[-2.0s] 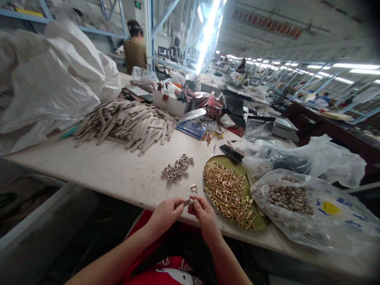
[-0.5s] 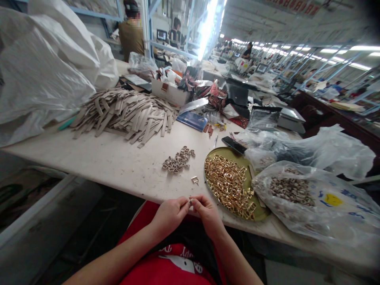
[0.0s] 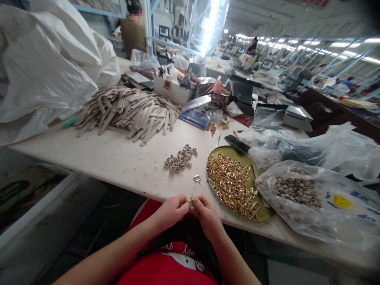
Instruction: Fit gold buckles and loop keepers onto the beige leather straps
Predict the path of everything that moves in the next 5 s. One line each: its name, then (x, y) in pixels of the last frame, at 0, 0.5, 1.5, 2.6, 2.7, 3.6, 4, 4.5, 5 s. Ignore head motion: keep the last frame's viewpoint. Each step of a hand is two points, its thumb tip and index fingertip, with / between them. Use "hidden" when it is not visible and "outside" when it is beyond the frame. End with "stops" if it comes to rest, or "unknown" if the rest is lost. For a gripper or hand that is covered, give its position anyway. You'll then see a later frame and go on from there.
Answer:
beige leather strap: (190, 203) (188, 202) (186, 207) (187, 201) (186, 202) (192, 206) (186, 220) (187, 214) (185, 218)
gold buckle: hidden (180, 203) (182, 207) (181, 201) (181, 201) (184, 206) (189, 212) (201, 207) (199, 217)
left hand: (190, 204)/(187, 212) (186, 208)/(185, 199) (188, 207)/(186, 218) (187, 203)/(188, 204) (187, 204)/(187, 203) (185, 208)/(186, 201) (187, 213)/(184, 210) (186, 218)/(187, 217) (186, 219)/(183, 223)
right hand: (195, 199)/(192, 203) (197, 196)/(196, 201) (192, 202)/(193, 209) (193, 197)/(193, 202) (193, 198)/(192, 202) (197, 201)/(191, 205) (190, 216)/(188, 211) (193, 206)/(197, 206) (189, 216)/(189, 216)

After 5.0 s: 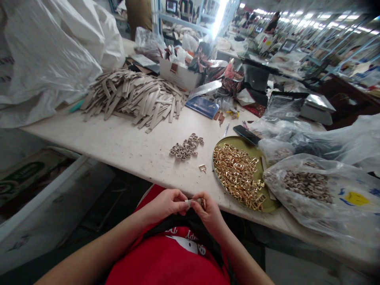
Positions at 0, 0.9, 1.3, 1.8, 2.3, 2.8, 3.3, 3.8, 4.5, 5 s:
beige leather strap: (189, 203) (192, 206) (191, 206) (194, 206) (194, 203) (192, 198) (181, 173) (177, 171) (171, 169) (171, 169)
gold buckle: (203, 203) (203, 207) (203, 209) (204, 211) (205, 206) (202, 200) hidden hidden hidden (193, 174)
beige leather strap: hidden hidden hidden hidden hidden hidden hidden hidden (188, 180) (176, 174)
left hand: (190, 204)/(187, 208) (194, 207)/(187, 218) (193, 208)/(187, 221) (195, 207)/(192, 218) (194, 206)/(190, 213) (191, 199)/(187, 208) (177, 168)/(173, 167) (152, 121)/(149, 121) (182, 194)/(182, 196) (175, 182)/(179, 180)
right hand: (193, 202)/(194, 202) (196, 205)/(192, 203) (196, 206)/(192, 202) (198, 206)/(194, 201) (198, 204)/(195, 203) (196, 198)/(192, 189) (191, 173)/(191, 172) unknown

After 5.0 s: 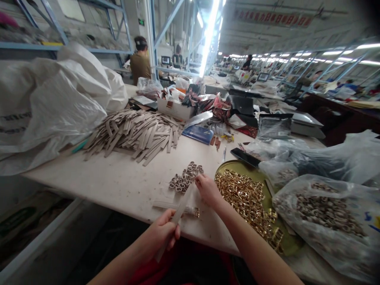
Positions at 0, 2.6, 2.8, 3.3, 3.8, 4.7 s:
beige leather strap: (178, 215) (217, 227) (212, 234) (204, 232) (199, 229) (208, 243)
gold buckle: hidden hidden (222, 242) (212, 246) (208, 241) (201, 249)
right hand: (195, 183)/(192, 183) (225, 243)/(215, 232) (221, 247)/(210, 236) (209, 253)/(207, 238) (205, 253)/(205, 249) (207, 251)/(206, 253)

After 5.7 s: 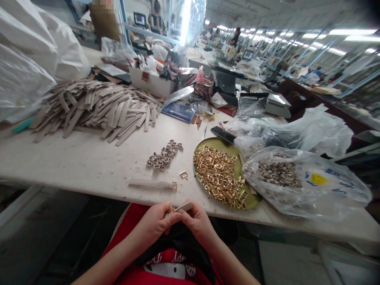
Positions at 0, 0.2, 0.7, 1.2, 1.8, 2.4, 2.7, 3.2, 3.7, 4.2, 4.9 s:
beige leather strap: (181, 208) (181, 205) hidden hidden (195, 209) (190, 211) (191, 214) (190, 224) (189, 217) (187, 213) hidden
beige loop keeper: hidden hidden hidden (278, 176) (199, 209) (192, 211) (193, 215) (193, 227) hidden hidden hidden
left hand: (183, 213)/(171, 221) (184, 207)/(181, 203) unknown
right hand: (180, 211)/(182, 216) (178, 209)/(175, 216) (284, 177)/(280, 176) (282, 175)/(275, 172) (202, 211)/(202, 201) (195, 210)/(192, 206) (194, 211)/(190, 210) (195, 222)/(189, 223) (191, 215)/(186, 212) (191, 212)/(183, 209) (193, 209)/(180, 206)

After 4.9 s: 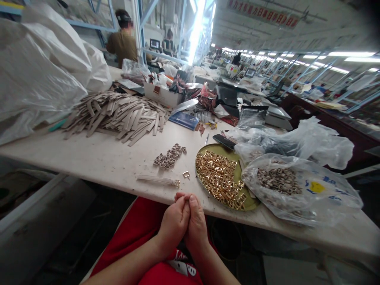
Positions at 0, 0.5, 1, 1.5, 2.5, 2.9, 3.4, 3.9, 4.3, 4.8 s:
beige leather strap: hidden hidden (188, 204) (187, 206) (187, 204) (189, 204) (188, 204) (177, 208) (176, 194) (175, 201)
gold buckle: hidden hidden (184, 203) (184, 205) (183, 205) (186, 207) (183, 208) (184, 201) (189, 192) (185, 199)
beige loop keeper: hidden hidden (189, 202) (189, 204) hidden hidden (187, 206) (181, 199) (176, 194) (175, 202)
left hand: (190, 201)/(194, 202) (188, 203)/(192, 205) (190, 205)/(187, 202) (191, 209)/(184, 211) (189, 205)/(185, 213) (188, 208)/(188, 215) (186, 208)/(185, 213) (180, 204)/(176, 206) (177, 197)/(178, 196) (177, 202)/(180, 201)
right hand: (192, 198)/(181, 196) (190, 197)/(181, 196) (195, 191)/(187, 188) (196, 194)/(189, 190) (190, 201)/(181, 196) (189, 202)/(180, 199) (194, 198)/(182, 197) (181, 203)/(182, 206) (180, 193)/(180, 191) (176, 202)/(177, 204)

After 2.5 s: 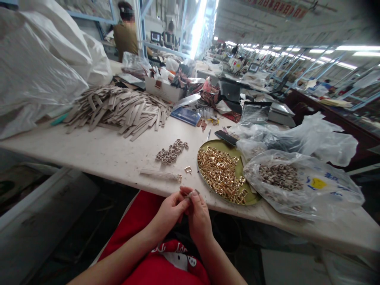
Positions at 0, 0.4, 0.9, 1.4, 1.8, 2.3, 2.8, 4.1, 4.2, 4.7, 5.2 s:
beige leather strap: (190, 196) (192, 197) (191, 197) (179, 197) (177, 182) (176, 187) (176, 200) (177, 195) stops
gold buckle: (186, 198) (189, 199) (186, 200) (187, 195) (192, 186) (188, 192) (192, 202) (189, 198) (189, 197) (192, 202) hidden
beige loop keeper: hidden hidden (190, 199) (183, 189) (178, 183) (177, 191) (176, 200) (177, 196) (178, 196) (179, 198) (178, 195)
left hand: (192, 197)/(188, 205) (191, 201)/(190, 207) (189, 200)/(188, 205) (183, 197)/(179, 199) (180, 189)/(181, 189) (180, 195)/(183, 194) (180, 204)/(183, 204) (178, 200)/(175, 212) (178, 200)/(176, 211) (183, 204)/(177, 216) (178, 199)/(172, 209)
right hand: (193, 194)/(184, 189) (192, 195)/(183, 192) (197, 191)/(185, 190) (184, 195)/(185, 198) (183, 186)/(183, 185) (179, 195)/(180, 197) (181, 202)/(179, 196) (181, 199)/(175, 192) (182, 195)/(177, 190) (182, 198)/(176, 191) (182, 195)/(177, 188)

